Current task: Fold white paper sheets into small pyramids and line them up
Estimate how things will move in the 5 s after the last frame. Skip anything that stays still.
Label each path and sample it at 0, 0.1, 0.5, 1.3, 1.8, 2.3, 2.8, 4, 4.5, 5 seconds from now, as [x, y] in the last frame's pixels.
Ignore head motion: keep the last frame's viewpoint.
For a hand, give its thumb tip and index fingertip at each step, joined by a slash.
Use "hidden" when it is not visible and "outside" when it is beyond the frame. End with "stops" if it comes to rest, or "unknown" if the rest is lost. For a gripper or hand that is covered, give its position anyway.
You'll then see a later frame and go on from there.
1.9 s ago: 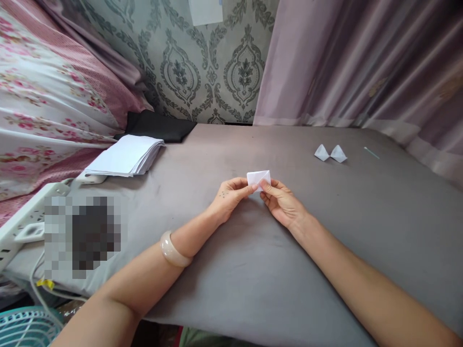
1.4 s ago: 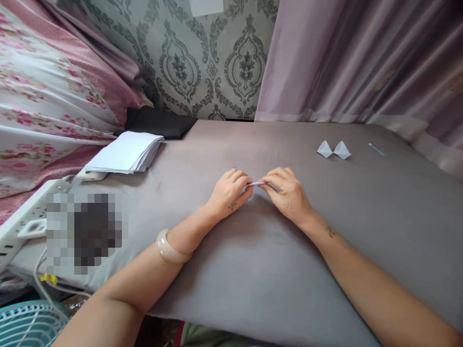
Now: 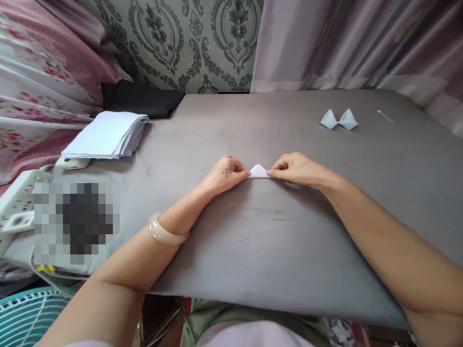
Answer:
small white folded paper: [258, 173] [258, 172] [258, 172] [263, 173] [261, 173] [261, 173] [262, 164] [260, 156] [255, 158] [267, 165]
left hand: [251, 173]/[245, 180] [251, 174]/[245, 179] [251, 175]/[244, 181] [249, 176]/[264, 179] [257, 176]/[262, 180] [258, 176]/[255, 170] [261, 166]/[252, 157] [262, 164]/[257, 164] [258, 162]/[255, 160] [259, 153]/[267, 164]
right hand: [267, 175]/[271, 179] [267, 175]/[272, 178] [264, 178]/[273, 179] [270, 175]/[282, 176] [269, 177]/[273, 173] [271, 177]/[267, 173] [267, 160]/[261, 163] [270, 164]/[268, 149] [265, 168]/[258, 162] [272, 166]/[261, 169]

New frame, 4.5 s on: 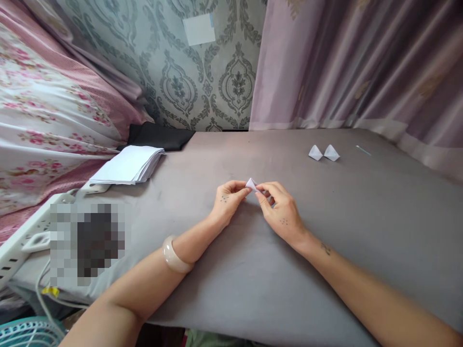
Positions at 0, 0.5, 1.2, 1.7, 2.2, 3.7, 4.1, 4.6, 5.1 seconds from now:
small white folded paper: [251, 185] [261, 191] [264, 209] [258, 188] [256, 191] [260, 201] [257, 200] stops
left hand: [254, 189]/[252, 187] [254, 181]/[261, 190] [264, 208]/[261, 212] [260, 196]/[253, 186] [262, 195]/[254, 183] [260, 200]/[257, 199] [255, 200]/[252, 198] [250, 201]/[253, 201] [253, 206]/[253, 206]
right hand: [259, 194]/[254, 189] [265, 192]/[257, 194] [270, 208]/[266, 213] [260, 194]/[264, 189] [259, 193]/[256, 189] [261, 195]/[257, 199] [261, 197]/[260, 199] [260, 199]/[254, 199] [263, 206]/[255, 203]

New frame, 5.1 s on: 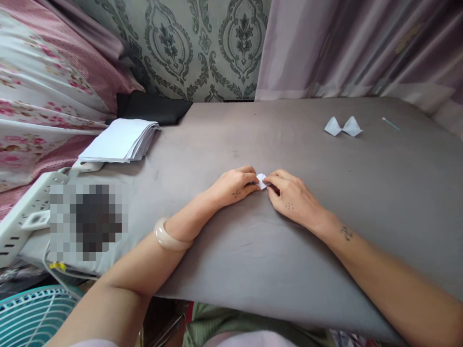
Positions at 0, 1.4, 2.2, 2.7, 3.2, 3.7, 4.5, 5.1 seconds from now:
left hand: [259, 187]/[259, 187] [260, 178]/[256, 183] [257, 180]/[254, 186] [256, 182]/[253, 187] [262, 178]/[255, 177] [261, 181]/[253, 178] [261, 179]/[253, 179] [257, 185]/[255, 183]
right hand: [271, 186]/[262, 183] [265, 179]/[268, 185] [264, 183]/[271, 188] [267, 187]/[272, 181] [254, 176]/[260, 171] [266, 186]/[280, 183] [266, 189]/[273, 180] [264, 185]/[266, 181]

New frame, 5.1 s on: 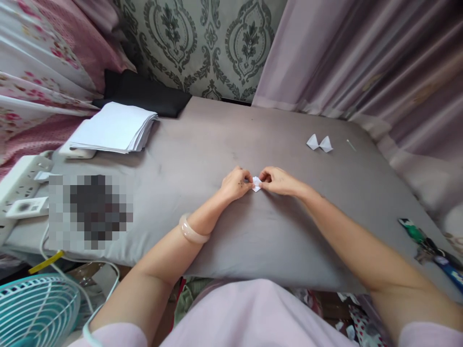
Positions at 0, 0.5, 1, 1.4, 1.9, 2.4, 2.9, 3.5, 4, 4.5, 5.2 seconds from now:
small white folded paper: [257, 184] [258, 165] [257, 167] [255, 170] [258, 172] [259, 169] [256, 173] [255, 177] stops
left hand: [254, 186]/[252, 184] [259, 163]/[258, 162] [257, 162]/[258, 163] [257, 162]/[253, 168] [260, 164]/[255, 168] [259, 172]/[256, 172] [254, 174]/[251, 177] [252, 180]/[249, 184] [251, 177]/[249, 182] [249, 178]/[247, 178] [252, 179]/[249, 175]
right hand: [259, 186]/[261, 183] [259, 170]/[257, 163] [258, 172]/[256, 167] [253, 175]/[253, 171] [257, 175]/[260, 177] [260, 172]/[258, 166] [261, 176]/[257, 177] [258, 183]/[254, 183] [256, 177]/[260, 183] [255, 180]/[261, 178] [255, 179]/[259, 177]

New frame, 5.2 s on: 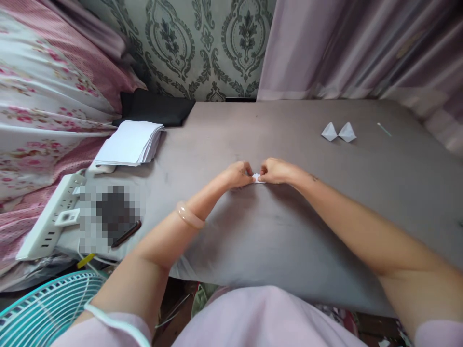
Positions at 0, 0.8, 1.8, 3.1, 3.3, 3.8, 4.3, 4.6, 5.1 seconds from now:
left hand: [255, 181]/[253, 177] [258, 177]/[249, 179] [259, 183]/[252, 191] [248, 179]/[249, 180] [242, 180]/[246, 175] [239, 181]/[250, 180] [240, 181]/[248, 178] [247, 181]/[252, 178] [249, 180]/[255, 175]
right hand: [259, 181]/[262, 179] [258, 178]/[256, 185] [260, 183]/[268, 192] [265, 179]/[264, 181] [269, 179]/[267, 179] [272, 182]/[263, 182] [269, 191]/[259, 190] [263, 198]/[252, 196] [263, 183]/[258, 187]

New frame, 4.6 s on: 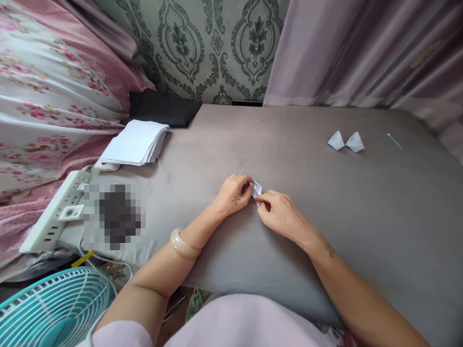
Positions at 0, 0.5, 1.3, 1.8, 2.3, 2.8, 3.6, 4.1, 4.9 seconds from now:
left hand: [249, 186]/[255, 184] [252, 186]/[258, 182] [247, 189]/[253, 183] [248, 189]/[256, 187] [254, 187]/[257, 184] [254, 185]/[257, 184] [254, 184]/[256, 182] [257, 180]/[256, 182] [257, 190]/[256, 185]
right hand: [264, 205]/[253, 203] [266, 190]/[260, 194] [271, 196]/[253, 182] [269, 194]/[260, 190] [264, 185]/[258, 178] [257, 187]/[252, 180] [260, 185]/[252, 183] stops

